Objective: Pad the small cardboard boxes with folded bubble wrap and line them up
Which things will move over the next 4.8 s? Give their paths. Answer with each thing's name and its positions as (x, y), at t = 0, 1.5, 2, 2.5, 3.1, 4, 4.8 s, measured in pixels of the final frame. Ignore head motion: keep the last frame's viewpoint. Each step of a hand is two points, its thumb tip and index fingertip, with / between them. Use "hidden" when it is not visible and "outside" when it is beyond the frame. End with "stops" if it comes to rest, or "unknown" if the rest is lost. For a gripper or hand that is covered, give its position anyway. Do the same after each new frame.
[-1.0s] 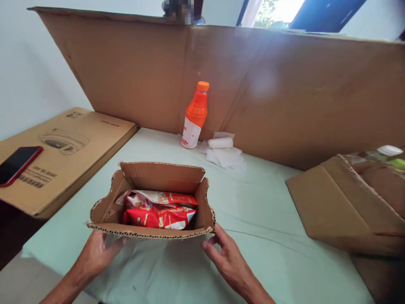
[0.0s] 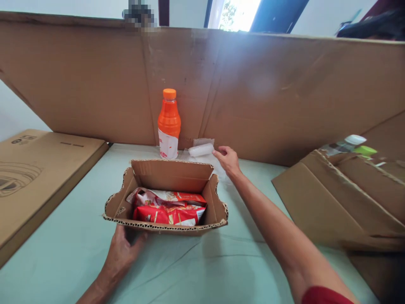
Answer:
small cardboard box with red snack packets: (168, 198) (160, 199) (166, 201) (168, 200) (161, 171) (158, 168) (158, 168)
bubble wrap strip: (201, 149) (232, 214) (232, 214) (232, 214) (232, 214) (232, 214) hidden
left hand: (143, 229)/(133, 219) (139, 230)/(131, 211) (135, 228)/(131, 221) (133, 228)/(129, 228) (139, 193)/(137, 184) (136, 243)/(130, 217) outside/(178, 295)
right hand: (212, 152)/(215, 150) (255, 298)/(241, 276) (206, 236)/(201, 218) (201, 232)/(202, 222) (190, 197)/(187, 184) (247, 222)/(240, 210) outside

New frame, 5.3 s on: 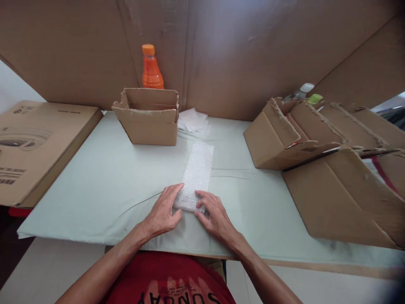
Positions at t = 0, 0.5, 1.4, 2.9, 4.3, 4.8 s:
bubble wrap strip: (196, 177) (189, 196) (185, 194) (181, 194) (178, 202) (194, 193)
left hand: (176, 210)/(185, 185) (177, 232)/(187, 216) (178, 230)/(184, 212) (174, 212)/(179, 196) (178, 206)/(169, 186) (152, 156)/(154, 141)
right hand: (197, 211)/(196, 208) (198, 229)/(192, 222) (197, 228)/(188, 225) (201, 217)/(196, 207) (192, 212)/(192, 198) (199, 200)/(198, 196)

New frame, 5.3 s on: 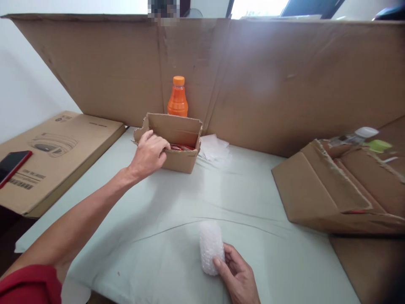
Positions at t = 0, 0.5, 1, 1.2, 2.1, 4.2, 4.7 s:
small cardboard box with red snack packets: (171, 144) (157, 210) (133, 214) (120, 214) (155, 199) outside hidden
bubble wrap strip: (211, 247) (225, 244) (205, 175) (178, 181) outside stops
left hand: (161, 150)/(169, 151) (139, 232)/(152, 240) (120, 228)/(132, 232) (119, 231)/(133, 234) (124, 215)/(124, 197) outside outside
right hand: (214, 255)/(210, 246) (225, 254)/(221, 244) (195, 191)/(198, 189) (176, 186)/(179, 189) (188, 230)/(195, 207) outside outside

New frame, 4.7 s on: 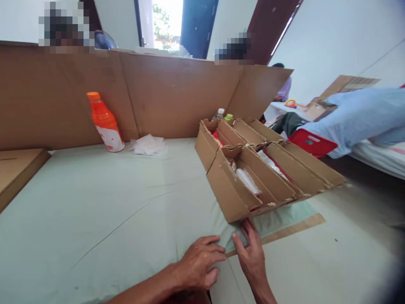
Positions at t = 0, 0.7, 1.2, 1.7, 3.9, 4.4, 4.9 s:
bubble wrap strip: (248, 181) (246, 179) (244, 178) (201, 209) (168, 214) (168, 213) (156, 193)
folded bubble wrap pad: hidden hidden hidden hidden (179, 212) (180, 211) (166, 196)
left hand: (218, 276)/(229, 262) (211, 271)/(224, 259) (224, 220)/(218, 192) (206, 211)/(203, 201) (164, 216)/(169, 204) (166, 215)/(170, 205) (154, 190)/(155, 186)

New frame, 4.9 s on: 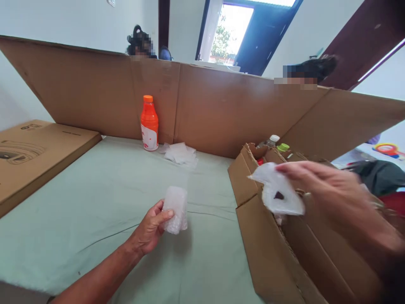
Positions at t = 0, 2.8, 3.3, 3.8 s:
bubble wrap strip: (174, 209) (166, 148) stops
loose bubble wrap piece: (278, 189) (180, 155) stops
left hand: (174, 209)/(175, 202) (167, 189)/(166, 185) (167, 189)/(167, 185) (167, 190)/(167, 181)

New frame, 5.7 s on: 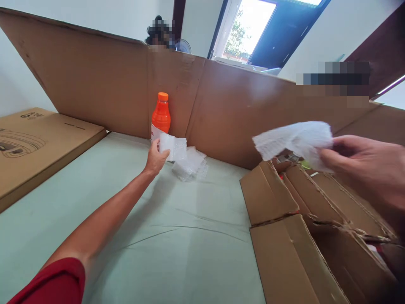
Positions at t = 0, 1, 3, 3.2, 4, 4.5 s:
folded bubble wrap piece: (173, 148) (161, 154) stops
loose bubble wrap piece: (295, 142) (182, 156) stops
left hand: (168, 151)/(162, 140) (160, 161)/(157, 153) (158, 159)/(150, 150) (158, 158)/(150, 150) (160, 161)/(153, 150) (162, 166)/(157, 149)
right hand: (308, 146)/(301, 146) (194, 156)/(190, 154) unknown

